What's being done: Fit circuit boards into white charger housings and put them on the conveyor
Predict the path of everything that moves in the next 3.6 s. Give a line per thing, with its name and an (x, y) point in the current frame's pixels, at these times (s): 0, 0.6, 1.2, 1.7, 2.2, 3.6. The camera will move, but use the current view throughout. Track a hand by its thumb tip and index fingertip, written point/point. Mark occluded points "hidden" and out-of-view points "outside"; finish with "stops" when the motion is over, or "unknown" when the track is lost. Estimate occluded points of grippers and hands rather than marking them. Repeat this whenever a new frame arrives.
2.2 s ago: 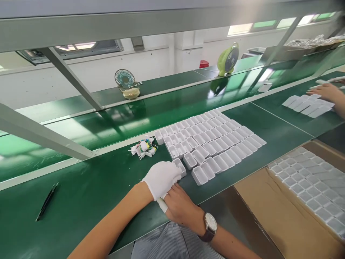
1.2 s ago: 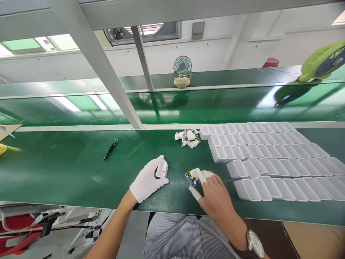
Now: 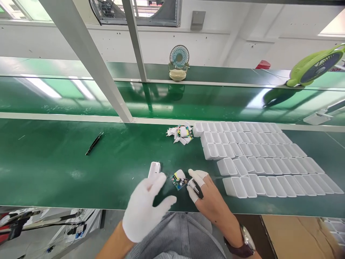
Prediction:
white charger housing: (155, 170) (155, 170) (154, 173) (170, 182) (169, 185) (169, 186)
circuit board with white plug: (180, 180) (184, 189) (184, 187) (183, 185) (179, 185) (177, 184)
left hand: (167, 193)/(164, 172) (170, 195)/(178, 193) (167, 198)/(156, 177) (170, 191)/(173, 169) (167, 188)/(174, 171) (167, 187)/(175, 173)
right hand: (193, 187)/(190, 170) (194, 202)/(194, 176) unknown

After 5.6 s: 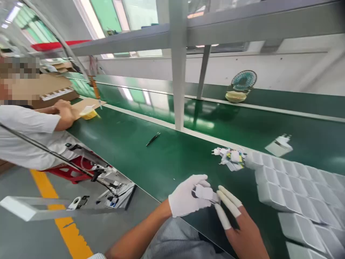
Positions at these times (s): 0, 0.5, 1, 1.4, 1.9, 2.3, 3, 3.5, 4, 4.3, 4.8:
white charger housing: (212, 198) (209, 189) (210, 188) (215, 191) (217, 192) (216, 195) (210, 192) (215, 194) (214, 194) (222, 196) (228, 206)
circuit board with white plug: (205, 193) (204, 183) (206, 182) (207, 183) (208, 181) (208, 183) (206, 187) (208, 184) (207, 185) (225, 181) (227, 184)
left hand: (212, 208)/(208, 179) (206, 189)/(201, 171) (206, 190)/(206, 173) (208, 187)/(204, 173) (209, 187)/(202, 170) (209, 188)/(202, 170) (207, 166)/(212, 164) (204, 205)/(209, 202) (203, 204)/(210, 199) (208, 208)/(212, 192) (227, 220)/(220, 185)
right hand: (223, 210)/(221, 192) (219, 210)/(210, 197) (219, 211)/(210, 194) (220, 217)/(211, 197) (220, 208)/(219, 191) (216, 208)/(213, 192) (215, 216)/(208, 203) (226, 219)/(214, 207) (217, 216)/(210, 204) (224, 205)/(223, 193) (230, 206)/(217, 199)

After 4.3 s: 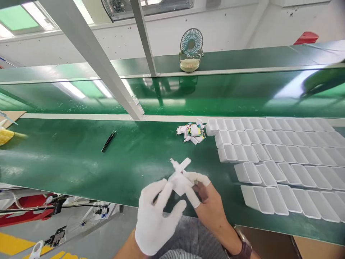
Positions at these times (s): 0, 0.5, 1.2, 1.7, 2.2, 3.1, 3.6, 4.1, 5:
white charger housing: (181, 183) (184, 194) (176, 189) (152, 108) (158, 92) (78, 106) stops
circuit board with white plug: (180, 168) (181, 170) (182, 175) (152, 101) (158, 86) (75, 99) stops
white charger housing: (226, 153) (226, 153) (226, 153) (226, 153) (226, 153) (198, 167) (199, 168) (201, 164) (201, 166)
circuit board with white plug: hidden hidden hidden hidden hidden hidden (196, 130) (170, 134) (172, 191)
left hand: (174, 197)/(173, 181) (192, 199)/(179, 171) (182, 194)/(173, 171) (161, 119)/(155, 111) (163, 99)/(155, 94) (201, 176)/(192, 174) (196, 136)/(198, 125) (178, 141)/(167, 118) (169, 179)/(174, 186)
right hand: (187, 187)/(186, 175) (191, 187)/(181, 184) (186, 194)/(184, 179) (201, 199)/(196, 188) unknown

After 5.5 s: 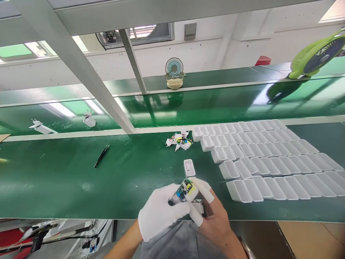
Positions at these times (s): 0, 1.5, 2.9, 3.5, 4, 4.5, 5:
white charger housing: (189, 168) (177, 189) stops
left hand: (187, 201)/(183, 205) (179, 199)/(183, 177) stops
right hand: (191, 203)/(193, 183) (198, 204)/(198, 180) (195, 200)/(195, 173) (195, 201)/(194, 174) stops

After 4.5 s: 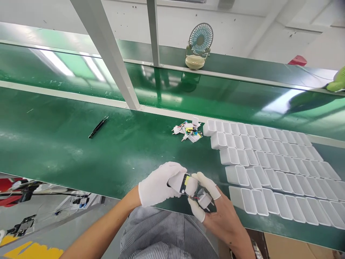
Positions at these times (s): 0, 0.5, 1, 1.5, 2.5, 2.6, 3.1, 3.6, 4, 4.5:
white charger housing: (177, 182) (176, 181) (176, 179) (175, 178) (176, 179) (175, 178) (174, 176) (176, 172) (174, 174) (174, 174)
circuit board with white plug: (190, 185) (189, 184) (189, 182) (188, 181) (187, 182) (187, 181) (181, 181) (172, 181) (165, 180) (168, 165)
left hand: (179, 195)/(185, 173) (179, 193)/(185, 173) (180, 190)/(184, 171) (179, 189)/(184, 169) (178, 189)/(183, 170) (178, 188)/(183, 169) (177, 181)/(181, 165) (176, 176)/(179, 159) (169, 177)/(171, 162) (171, 169)/(168, 156)
right hand: (197, 199)/(200, 174) (197, 197)/(200, 173) (196, 195)/(197, 171) (195, 194)/(195, 170) (195, 194)/(195, 171) (194, 194)/(194, 170) (188, 190)/(184, 188) (190, 188)/(187, 191) (182, 193)/(183, 174) (183, 193)/(180, 198)

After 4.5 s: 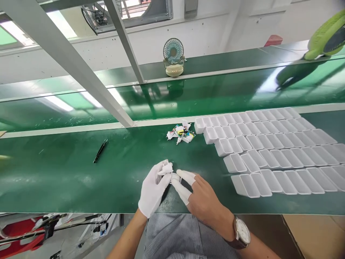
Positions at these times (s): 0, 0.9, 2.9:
left hand: (169, 173)/(166, 162) (166, 185)/(161, 176) (174, 188)/(174, 186)
right hand: (187, 195)/(186, 199) (190, 194)/(181, 184) (181, 193)/(181, 204)

